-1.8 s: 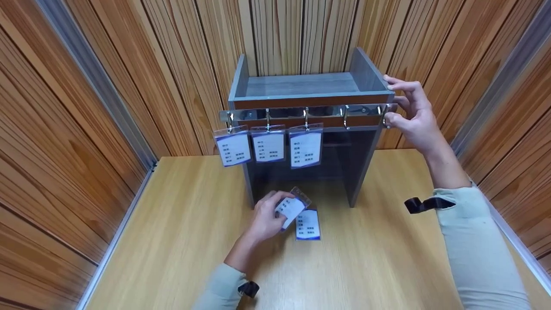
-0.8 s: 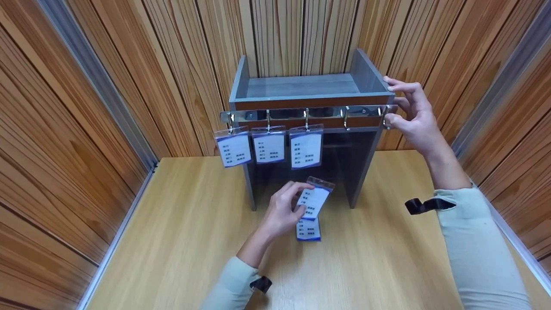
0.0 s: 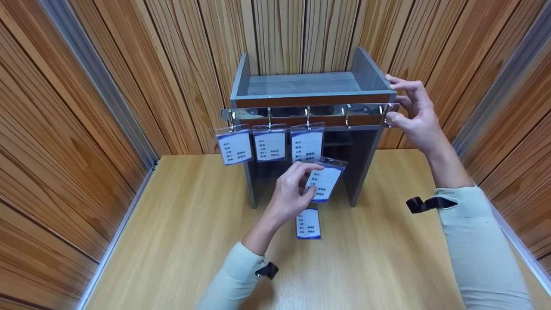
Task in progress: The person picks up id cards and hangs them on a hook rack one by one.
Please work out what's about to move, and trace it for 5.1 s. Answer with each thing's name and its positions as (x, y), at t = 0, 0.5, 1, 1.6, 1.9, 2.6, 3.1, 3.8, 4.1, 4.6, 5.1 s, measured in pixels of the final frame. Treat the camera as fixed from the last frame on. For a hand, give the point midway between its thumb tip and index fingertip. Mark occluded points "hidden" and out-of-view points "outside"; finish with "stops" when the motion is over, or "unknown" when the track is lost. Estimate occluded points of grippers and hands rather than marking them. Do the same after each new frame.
white and blue ID card in clear holder: (325, 180) (334, 169) (339, 163) (347, 154) (348, 152) (346, 151) (347, 151) (345, 150) stops
left hand: (323, 178) (333, 166) (338, 157) (346, 147) (348, 145) (346, 143) (347, 141) (345, 141) (344, 147) (342, 161) (338, 163)

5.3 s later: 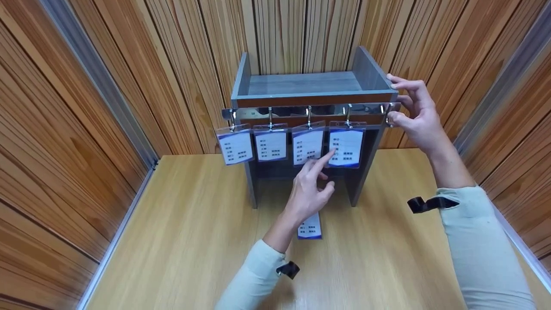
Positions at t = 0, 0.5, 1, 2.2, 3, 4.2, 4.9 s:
left hand: (338, 167) (337, 176) (334, 185) (323, 203) (320, 216) (313, 223) (317, 223)

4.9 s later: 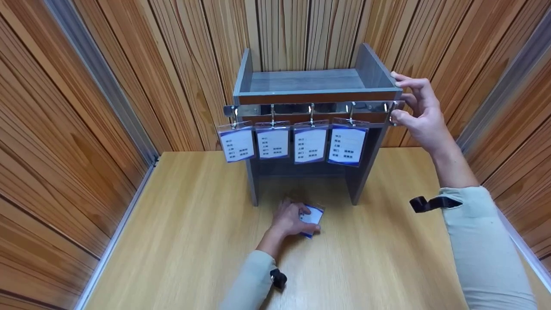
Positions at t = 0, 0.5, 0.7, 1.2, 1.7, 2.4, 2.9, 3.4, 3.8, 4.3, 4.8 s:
white and blue ID card in clear holder: (310, 220) (310, 219) (311, 220) (310, 217) (311, 215) (312, 211) (315, 211) (318, 208) (329, 204) (340, 199) (351, 190)
left hand: (318, 221) (315, 218) (315, 220) (314, 213) (314, 209) (314, 206) (315, 207) (320, 205) (327, 203) (335, 197) (344, 187)

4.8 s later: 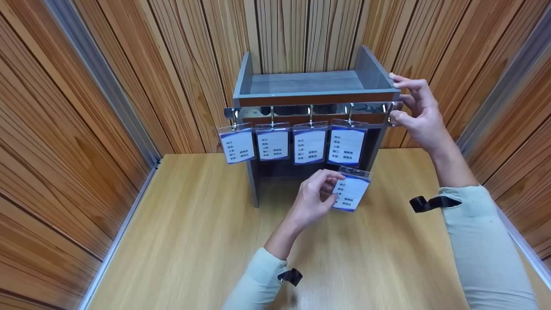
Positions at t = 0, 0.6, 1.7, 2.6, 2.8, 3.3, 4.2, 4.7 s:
white and blue ID card in clear holder: (350, 190) (359, 179) (370, 160) (378, 147) (380, 147) (383, 147) stops
left hand: (344, 188) (352, 175) (365, 156) (377, 142) (378, 142) (380, 140) stops

